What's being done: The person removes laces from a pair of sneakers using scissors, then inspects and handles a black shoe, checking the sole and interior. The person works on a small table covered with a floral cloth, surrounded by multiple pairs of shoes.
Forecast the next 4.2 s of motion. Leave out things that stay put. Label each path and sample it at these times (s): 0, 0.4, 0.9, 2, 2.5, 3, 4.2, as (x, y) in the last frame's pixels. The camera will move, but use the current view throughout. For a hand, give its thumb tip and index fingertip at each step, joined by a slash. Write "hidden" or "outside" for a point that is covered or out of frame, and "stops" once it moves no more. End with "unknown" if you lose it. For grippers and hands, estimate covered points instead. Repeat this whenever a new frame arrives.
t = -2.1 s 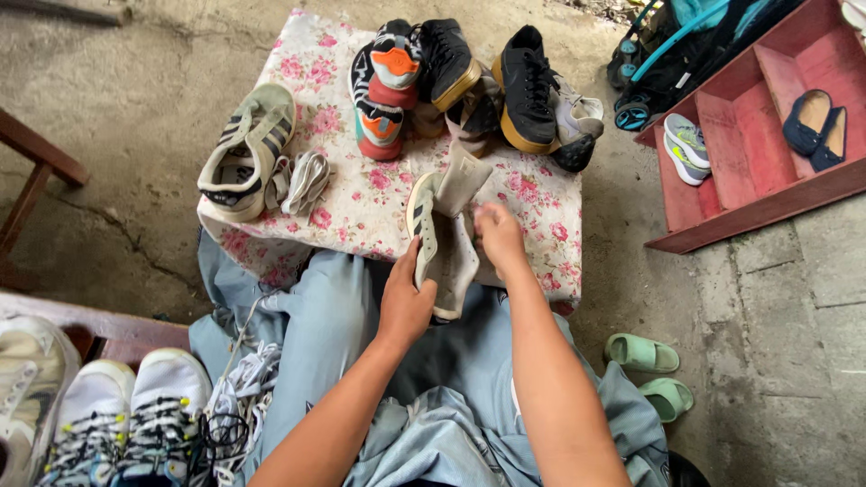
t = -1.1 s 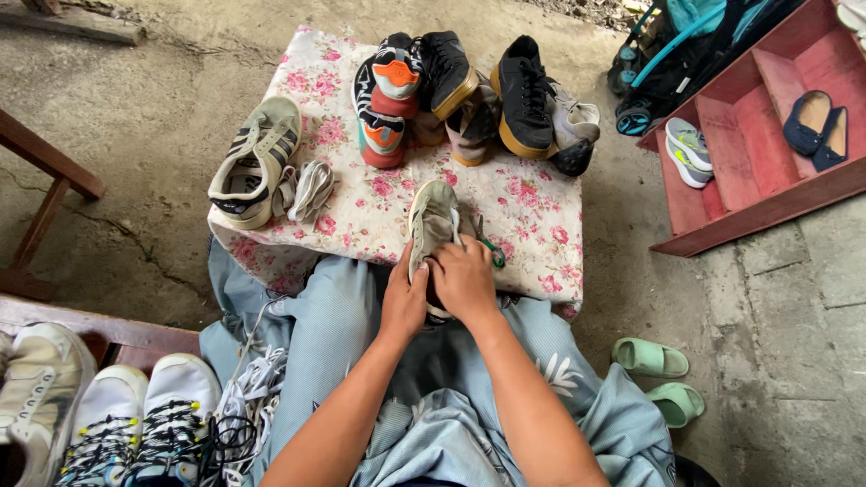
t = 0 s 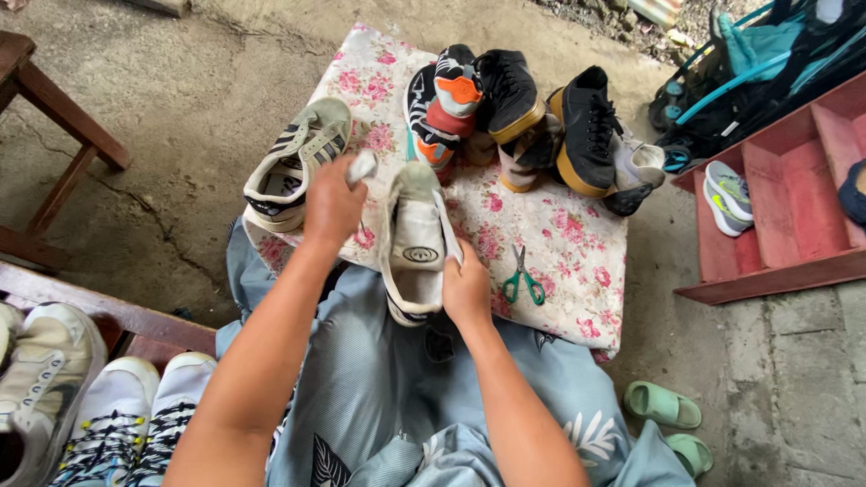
unlaced beige striped sneaker: (415, 245) (371, 200) (359, 188) stops
bundle of white shoelaces: (360, 168) (299, 143) (284, 167) (285, 181) stops
black sneaker with gum sole: (585, 131) (585, 131) (585, 131) (585, 131) (587, 137) (531, 255) (460, 264)
left hand: (362, 185)/(353, 161) (299, 162)/(294, 132) (334, 179)/(297, 175) (514, 278)/(507, 244) (485, 264)/(478, 245) (470, 254)/(460, 228) (460, 269)/(450, 258)
right hand: (452, 256)/(453, 239) (402, 209)/(405, 195) (376, 194)/(385, 179) (565, 232)/(562, 224) (599, 176)/(578, 182) (611, 276)/(587, 269) (531, 288)/(537, 269)

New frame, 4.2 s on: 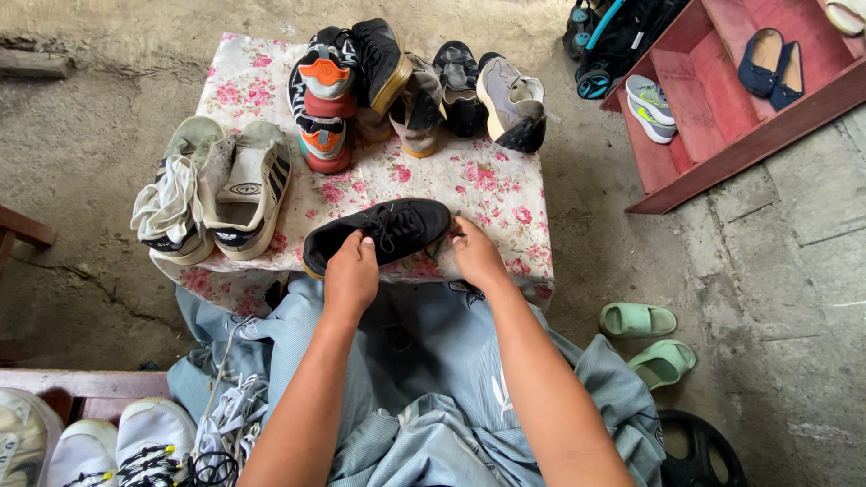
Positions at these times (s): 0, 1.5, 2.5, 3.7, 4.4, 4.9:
black sneaker with gum sole: (379, 234) (389, 243) (387, 262) (387, 254) (394, 233) (398, 238)
left hand: (368, 237)/(361, 231) (369, 255)/(348, 240) (387, 231)/(381, 202) (352, 220)/(381, 210) (382, 247)/(377, 228) (388, 250)/(384, 233)
right hand: (456, 238)/(459, 219) (442, 233)/(453, 218) (417, 269)/(422, 240) (501, 216)/(501, 219) (404, 250)/(410, 247) (408, 262)/(407, 263)

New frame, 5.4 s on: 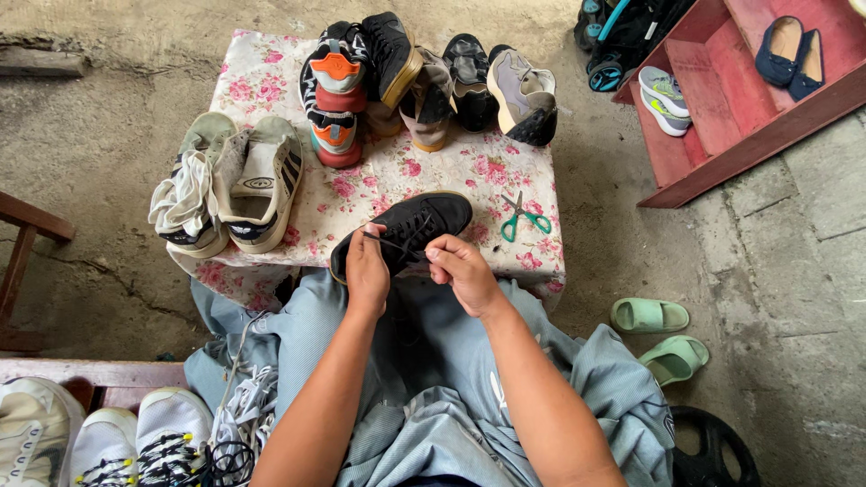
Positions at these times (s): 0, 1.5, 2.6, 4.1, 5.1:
black sneaker with gum sole: (403, 233) (411, 229) (414, 232) (423, 232) (422, 229)
left hand: (369, 226)/(385, 231) (389, 256)/(381, 208) (402, 251)/(383, 226) (417, 243)/(413, 225) (397, 234)/(373, 202)
right hand: (431, 251)/(427, 257) (413, 263)/(428, 221) (430, 244)/(447, 247) (443, 236)/(455, 243) (441, 237)/(453, 248)

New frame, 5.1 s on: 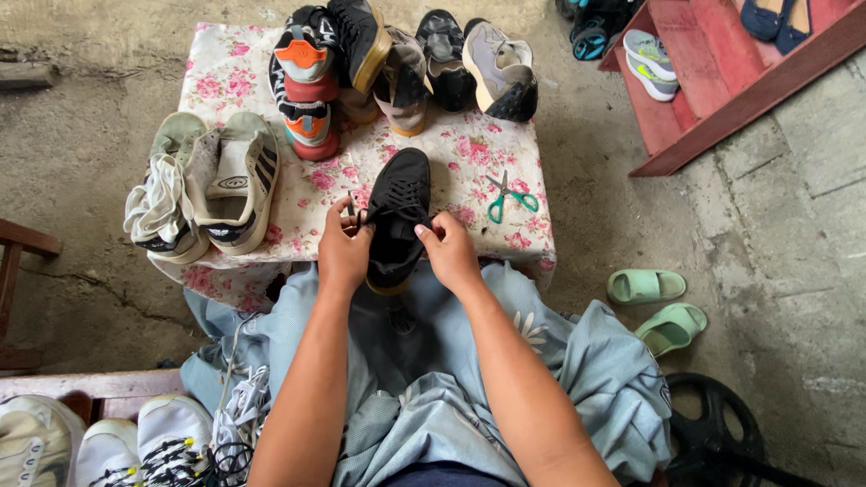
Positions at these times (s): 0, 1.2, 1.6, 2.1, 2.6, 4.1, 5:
green-handled scissors: (509, 198) (493, 201) (491, 201) (498, 200) (476, 197) (431, 224) (444, 201)
left hand: (373, 228)/(345, 198) (379, 259)/(384, 259) (370, 249)/(374, 244) (378, 262)/(378, 251) (407, 277)/(406, 271) (378, 244)/(356, 216) (381, 247)/(357, 220)
right hand: (418, 226)/(431, 237) (488, 213)/(501, 203) (488, 219)/(501, 203) (492, 215)/(505, 193) (470, 221)/(482, 197) (424, 234)/(440, 207) (400, 240)/(398, 215)

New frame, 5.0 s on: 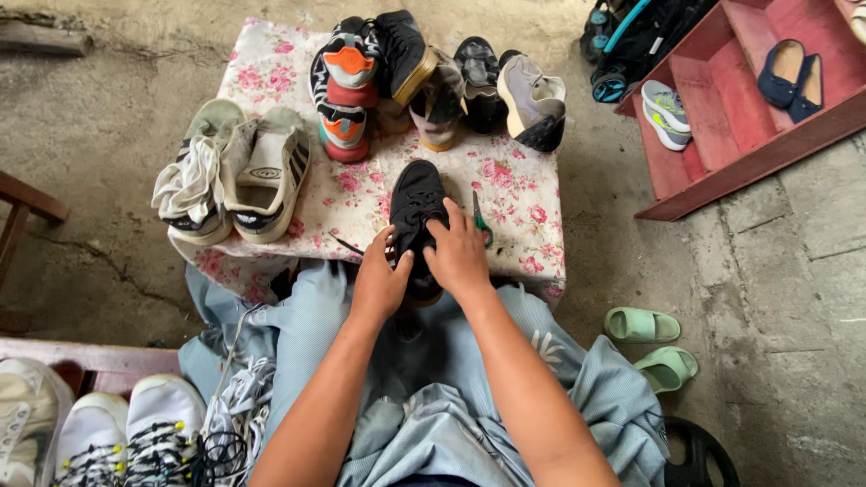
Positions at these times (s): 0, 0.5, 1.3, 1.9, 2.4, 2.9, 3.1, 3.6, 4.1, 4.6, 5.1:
black sneaker with gum sole: (418, 230) (432, 257) (427, 297) (426, 297) (425, 297) (414, 286) (415, 270) (410, 273) (413, 270) (417, 271) (438, 257)
left hand: (410, 252)/(390, 223) (428, 264)/(415, 226) (413, 250)/(414, 251) (413, 251)/(418, 263) (414, 249)/(422, 264) (386, 232)/(399, 244) (396, 237)/(399, 252) (392, 236)/(392, 262) (398, 239)/(398, 257) (407, 244)/(412, 251) (382, 234)/(375, 214)
right hand: (428, 248)/(430, 224) (453, 244)/(448, 233) (446, 240)/(445, 256) (446, 238)/(433, 247) (435, 245)/(437, 256) (461, 245)/(460, 246) (440, 269)/(446, 257) (439, 262)/(444, 270) (441, 271)/(445, 254) (429, 272)/(446, 235) (461, 265)/(448, 251)

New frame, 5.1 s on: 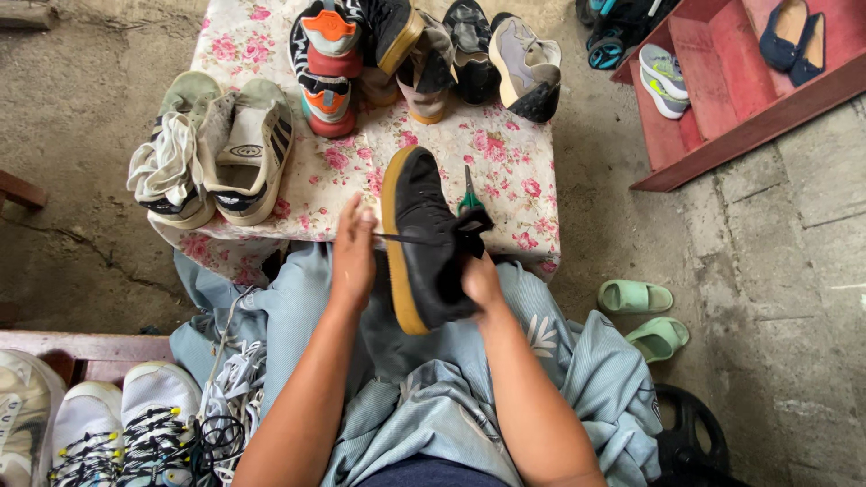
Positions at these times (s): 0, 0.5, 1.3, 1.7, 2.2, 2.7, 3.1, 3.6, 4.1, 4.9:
black sneaker with gum sole: (430, 239) (444, 249) (428, 258) (425, 260) (429, 263) (426, 262) (405, 246) (406, 238) (405, 242) (419, 244)
left hand: (371, 217)/(364, 195) (417, 255)/(411, 202) (393, 228)/(401, 211) (389, 227)/(398, 209) (394, 235)/(396, 198) (392, 228)/(397, 201) (376, 223)/(366, 190) (376, 220)/(362, 197) (372, 224)/(380, 198) (395, 230)/(377, 200)
right hand: (454, 247)/(440, 232) (453, 242)/(429, 229) (440, 247)/(418, 240) (436, 249)/(413, 244) (441, 258)/(419, 255) (441, 257)/(422, 257) (466, 250)/(447, 229) (427, 269)/(430, 232) (426, 264)/(428, 230) (458, 246)/(453, 227)

